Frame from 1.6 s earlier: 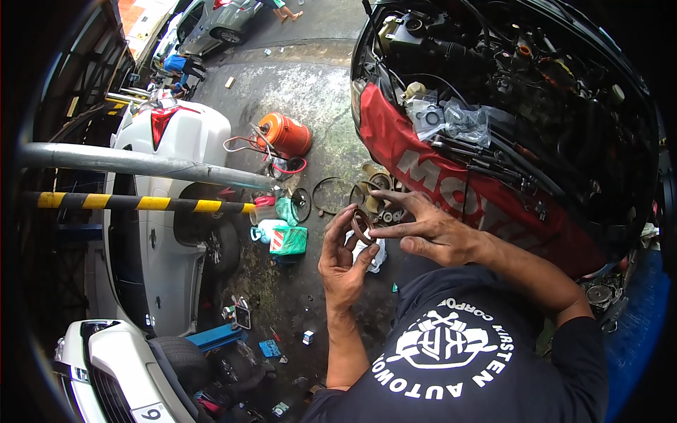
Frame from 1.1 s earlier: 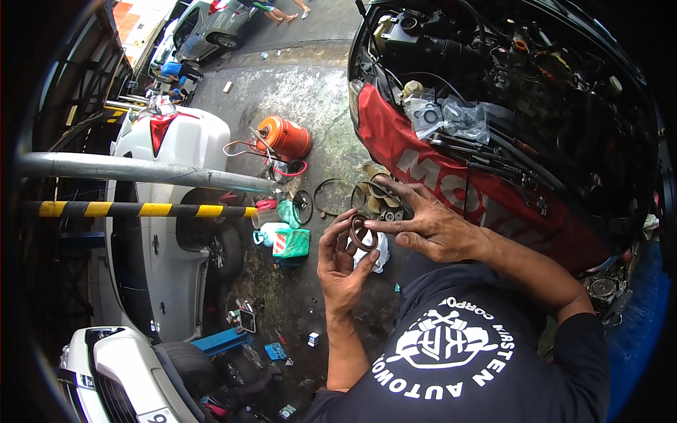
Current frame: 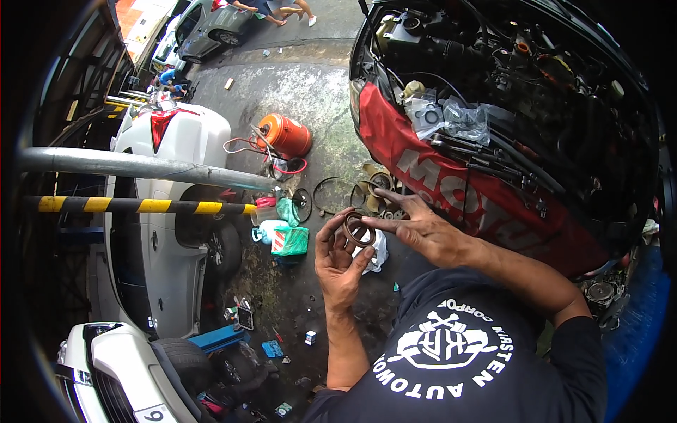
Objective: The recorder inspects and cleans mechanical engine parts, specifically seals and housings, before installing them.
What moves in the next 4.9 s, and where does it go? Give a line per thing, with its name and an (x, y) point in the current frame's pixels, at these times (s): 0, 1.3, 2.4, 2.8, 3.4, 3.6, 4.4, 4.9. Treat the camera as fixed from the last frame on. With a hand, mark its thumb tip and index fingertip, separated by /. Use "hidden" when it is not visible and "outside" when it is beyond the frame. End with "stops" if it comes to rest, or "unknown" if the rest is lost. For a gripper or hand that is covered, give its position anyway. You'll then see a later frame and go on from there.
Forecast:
left hand: (373, 251)/(339, 215) (378, 256)/(351, 219) (379, 257)/(348, 227) (376, 258)/(344, 223) (375, 254)/(343, 215) (377, 253)/(341, 216) (384, 256)/(347, 216) (389, 258)/(355, 217)
right hand: (398, 241)/(369, 219) (399, 244)/(372, 227) (410, 181)/(366, 234) (397, 255)/(370, 235) (407, 262)/(374, 235) (409, 241)/(375, 222) (408, 266)/(379, 216) (403, 261)/(377, 222)

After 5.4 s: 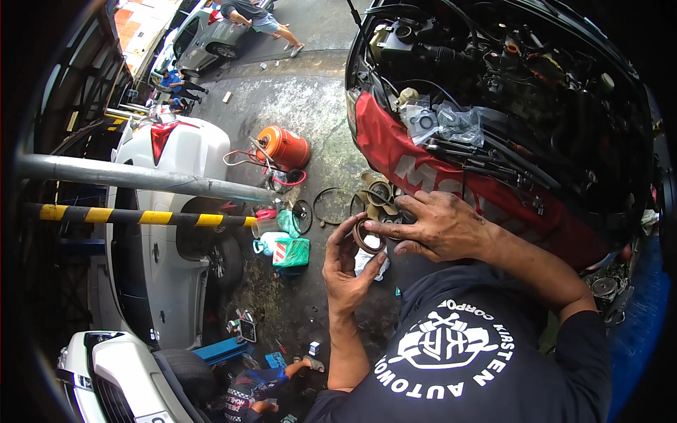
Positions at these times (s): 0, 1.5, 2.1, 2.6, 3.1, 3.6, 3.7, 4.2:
left hand: (385, 257)/(351, 217) (380, 250)/(346, 223) (381, 248)/(348, 218) (380, 248)/(345, 217) (383, 247)/(360, 217) (380, 242)/(358, 219) stops
right hand: (398, 252)/(370, 224) (404, 212)/(367, 229) (400, 254)/(371, 230) (403, 253)/(374, 232) (400, 251)/(372, 225) (407, 219)/(371, 232) (415, 199)/(369, 225) (416, 180)/(368, 219)

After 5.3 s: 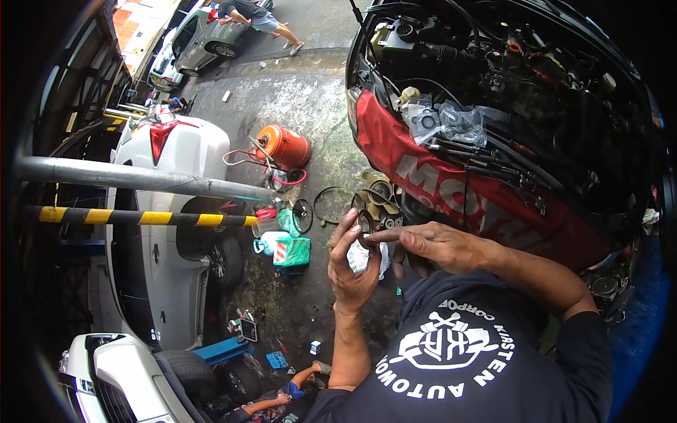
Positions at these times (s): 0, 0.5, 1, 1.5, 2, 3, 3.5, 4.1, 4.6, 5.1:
brown ring-shaped oil seal: (365, 229) (372, 229) (371, 229) (365, 228) (365, 227) (373, 225) (372, 226) (367, 204) (384, 167) (376, 214)
left hand: (376, 243)/(356, 227) (379, 242)/(366, 227) (379, 241)/(363, 228) (378, 242)/(354, 226) (381, 243)/(348, 222) (378, 238)/(368, 219) (381, 240)/(362, 223) (377, 222)/(353, 193) (389, 185)/(379, 154) (386, 230)/(371, 202)
right hand: (400, 243)/(374, 236) (401, 249)/(374, 227) (417, 203)/(373, 231) (399, 253)/(369, 237) (404, 261)/(375, 228) (408, 246)/(375, 223) (406, 226)/(375, 219) (484, 188)/(486, 166) (543, 164)/(552, 158) (539, 83)/(548, 72)

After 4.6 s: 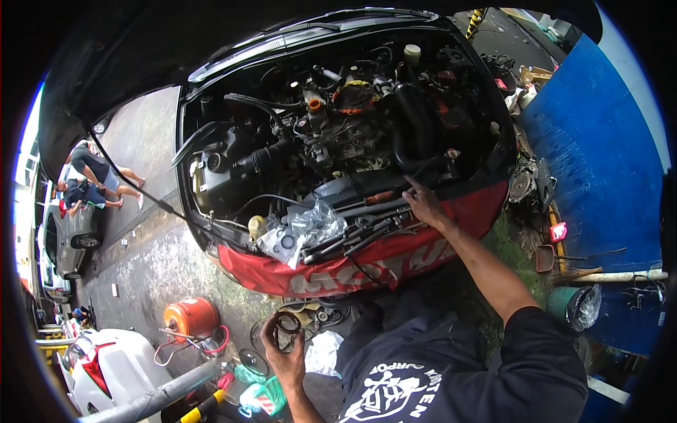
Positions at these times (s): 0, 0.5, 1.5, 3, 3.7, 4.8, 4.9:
brown ring-shaped oil seal: (287, 324) (313, 358) (312, 302) (309, 300) (412, 242) (410, 185) (403, 177)
black, orange and yellow rag: (354, 97) (349, 98) (431, 214) (364, 224) stops
left hand: (302, 333)/(275, 317) (330, 362)/(301, 352) (328, 308)/(298, 293) (325, 315)/(296, 289) (318, 299)/(303, 281) (286, 146)/(272, 146) (286, 145)/(272, 146)
right hand: (405, 192)/(409, 176) (355, 114)/(357, 96) (432, 198)/(430, 193) (336, 278)/(314, 283) (429, 229)/(409, 230) (425, 179)/(414, 173) (418, 172)/(406, 165)

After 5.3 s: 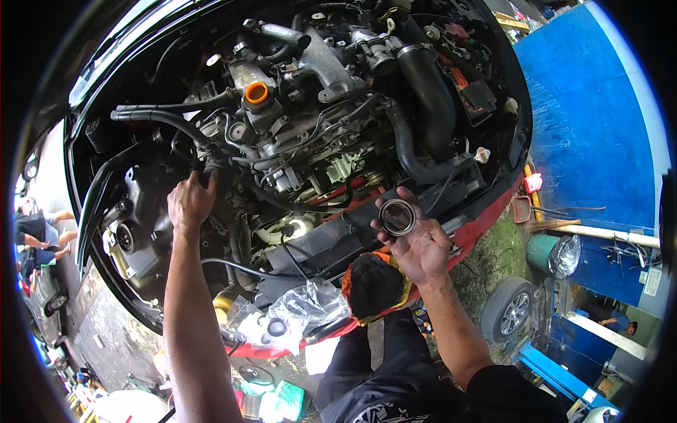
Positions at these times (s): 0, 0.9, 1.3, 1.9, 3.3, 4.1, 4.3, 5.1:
brown ring-shaped oil seal: (398, 217) (415, 217) (410, 214) (407, 210) (404, 214) (407, 223) stops
right hand: (425, 218)/(402, 190) (442, 212)/(413, 192) (436, 213)/(411, 190) (429, 215)/(412, 188) (431, 205)/(400, 193) (431, 208)/(395, 202) (432, 213)/(400, 213) (429, 212)/(396, 215)

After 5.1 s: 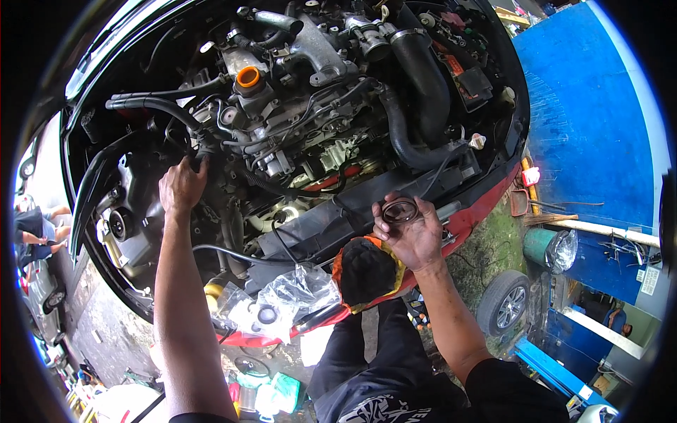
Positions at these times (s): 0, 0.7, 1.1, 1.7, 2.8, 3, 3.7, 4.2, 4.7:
brown ring-shaped oil seal: (400, 210) (392, 214) (389, 217) (392, 219) (361, 162) (359, 158) (366, 159) (363, 156) (360, 158)
right hand: (422, 196)/(387, 198) (416, 197)/(380, 201) (412, 199)/(377, 204) (417, 200)/(378, 201) (377, 148)/(359, 141) (373, 142)/(355, 138) (378, 140)/(358, 145) (376, 143)/(355, 138) (373, 146)/(354, 138)

